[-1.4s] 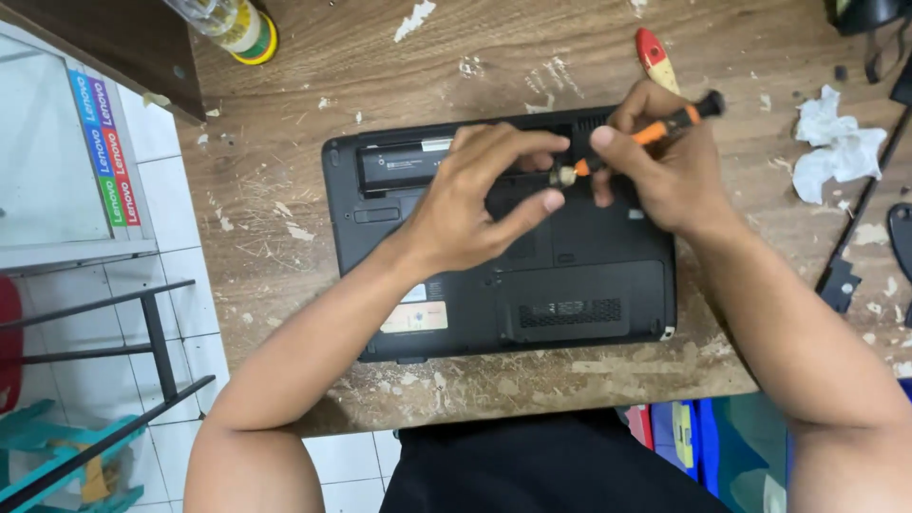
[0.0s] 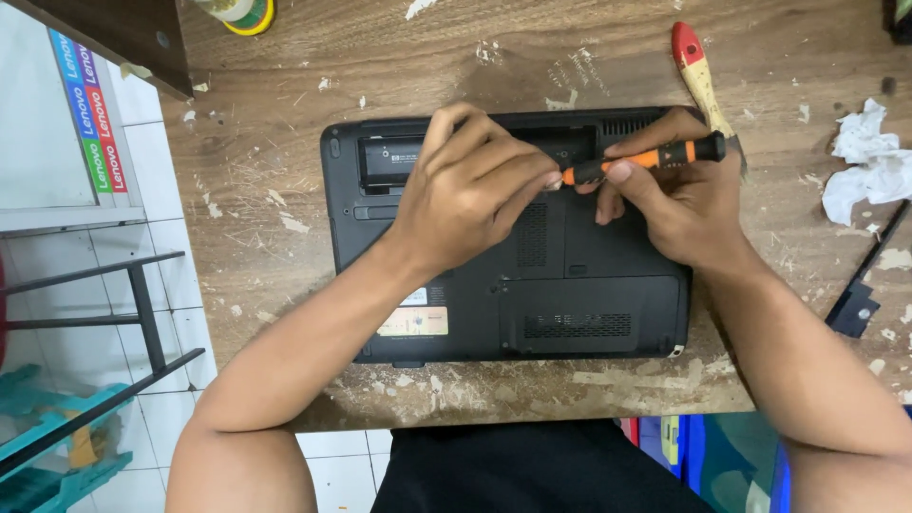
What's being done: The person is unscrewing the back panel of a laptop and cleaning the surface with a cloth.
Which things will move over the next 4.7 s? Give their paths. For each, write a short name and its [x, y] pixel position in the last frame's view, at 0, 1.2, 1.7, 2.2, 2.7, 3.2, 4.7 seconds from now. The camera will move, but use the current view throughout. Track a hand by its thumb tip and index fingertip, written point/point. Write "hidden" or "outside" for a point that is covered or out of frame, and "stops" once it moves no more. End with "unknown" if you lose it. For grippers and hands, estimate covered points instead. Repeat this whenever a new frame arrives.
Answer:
orange and black screwdriver: [638, 161] [664, 155] [699, 141] [823, 105] [786, 191] [758, 216] [673, 228]
left hand: [559, 172]/[551, 170] [547, 160]/[543, 151] [569, 197]/[555, 136] [522, 131]/[535, 136] [539, 136]/[536, 152] [539, 143]/[536, 154] [594, 243]/[601, 234]
right hand: [614, 163]/[617, 153] [651, 164]/[645, 146] [698, 144]/[683, 128] [873, 85]/[847, 111] [734, 197]/[749, 188] [714, 214]/[734, 210] [661, 235]/[650, 222]

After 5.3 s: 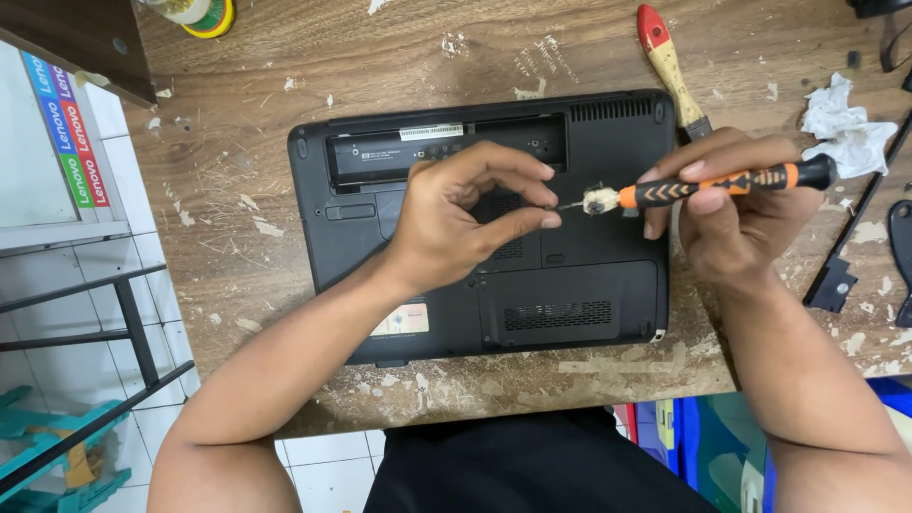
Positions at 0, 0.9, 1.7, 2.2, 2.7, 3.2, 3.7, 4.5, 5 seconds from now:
orange and black screwdriver: [705, 188] [823, 202] [723, 192] [708, 194] [715, 187] [723, 178] [738, 200] [744, 196] [756, 177]
left hand: [555, 224]/[545, 175] [569, 250]/[567, 187] [564, 231]/[562, 205] [609, 234]/[607, 178] [733, 209]/[786, 181] [735, 197]/[746, 183] [727, 208]/[756, 197] [728, 205]/[756, 200] [727, 216]/[773, 200]
right hand: [705, 186]/[695, 174] [775, 188]/[791, 188] [682, 191]/[704, 185] [657, 206]/[698, 191] [698, 214]/[707, 187] [680, 207]/[678, 160] [674, 211]/[679, 191] [677, 207]/[684, 177] [675, 211]/[692, 169]

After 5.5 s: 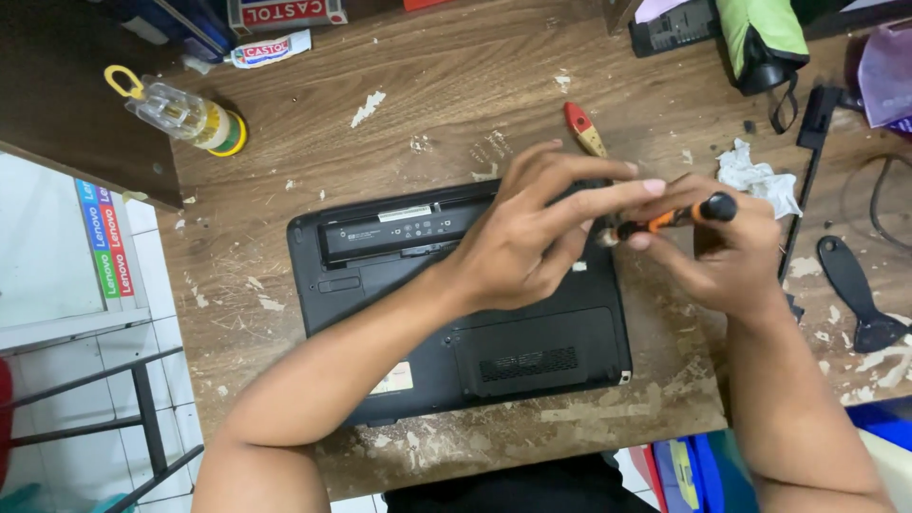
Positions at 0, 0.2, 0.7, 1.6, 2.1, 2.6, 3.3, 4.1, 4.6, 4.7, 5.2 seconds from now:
orange and black screwdriver: [667, 219] [707, 196] [641, 225] [728, 183] [699, 186] [680, 191] [716, 193] [718, 196] [707, 197] [704, 193] [667, 217]
left hand: [583, 210]/[642, 192] [576, 200]/[628, 189] [581, 206]/[619, 202] [600, 232]/[602, 221] [607, 229]/[615, 212] [612, 239]/[615, 226] [596, 214]/[602, 181] [598, 219]/[606, 194] [592, 221]/[603, 197] [594, 222]/[606, 195] [572, 213]/[622, 169]
right hand: [627, 237]/[644, 214] [663, 210]/[670, 196] [603, 246]/[616, 227] [701, 180]/[713, 176] [683, 177]/[688, 192] [648, 181]/[662, 192] [691, 181]/[703, 179] [692, 185]/[703, 189] [663, 185]/[682, 193] [661, 185]/[689, 182] [622, 206]/[651, 209]

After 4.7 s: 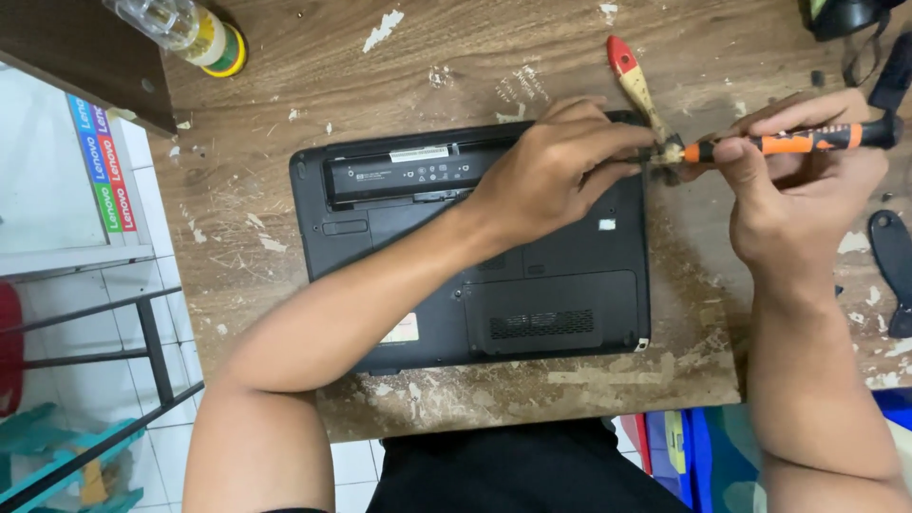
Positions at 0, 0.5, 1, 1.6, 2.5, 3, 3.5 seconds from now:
orange and black screwdriver: [772, 144] [724, 169] [647, 170] [280, 326] [279, 381] [279, 406] [275, 423]
left hand: [636, 172]/[657, 139] [610, 161]/[685, 107] [320, 164]/[309, 88] [240, 289]/[225, 271] [245, 356]/[233, 354] [260, 449]/[200, 430] [263, 438]/[251, 435]
right hand: [722, 131]/[755, 131] [672, 154]/[706, 159] [619, 167]/[692, 101] [308, 333]/[244, 292] [296, 403]/[230, 442] [294, 401]/[218, 383] [277, 425]/[198, 408]

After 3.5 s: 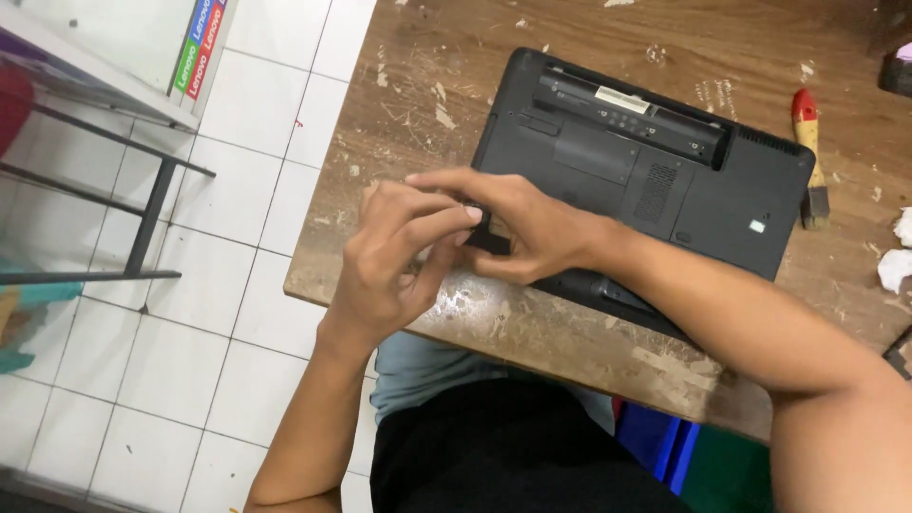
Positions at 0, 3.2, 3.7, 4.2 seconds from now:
orange and black screwdriver: [476, 225] [436, 219] [440, 209] [439, 228]
left hand: [463, 231]/[476, 212] [426, 230]/[454, 230] [464, 248]/[433, 208] [438, 248]/[456, 231]

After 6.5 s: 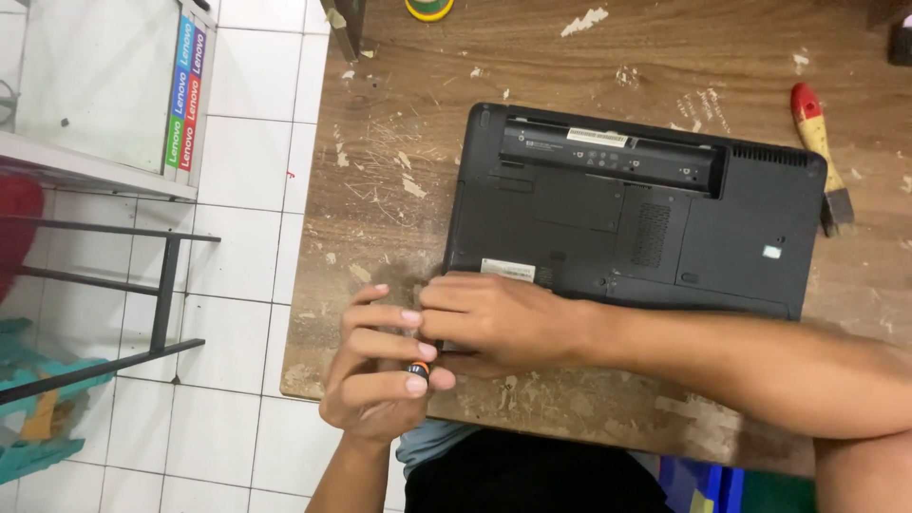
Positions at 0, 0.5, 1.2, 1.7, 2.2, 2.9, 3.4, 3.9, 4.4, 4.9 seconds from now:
orange and black screwdriver: [423, 362] [453, 347] [441, 349] [451, 338] [459, 335] [475, 254] [475, 254] [476, 250] [494, 240] [490, 243]
left hand: [450, 378]/[420, 390] [457, 361]/[436, 372] [455, 364]/[444, 372] [436, 372]/[442, 359] [421, 338]/[436, 352] [432, 359]/[396, 302] [455, 318]/[423, 304] [437, 324]/[423, 323] [422, 317]/[414, 316] [428, 310]/[417, 309]
right hand: [421, 366]/[434, 346] [435, 372]/[442, 340] [438, 354]/[433, 344] [436, 356]/[440, 333] [432, 339]/[439, 337] [457, 285]/[454, 263] [462, 287]/[462, 251] [460, 261]/[477, 238] [467, 255]/[491, 223] [463, 260]/[486, 228]

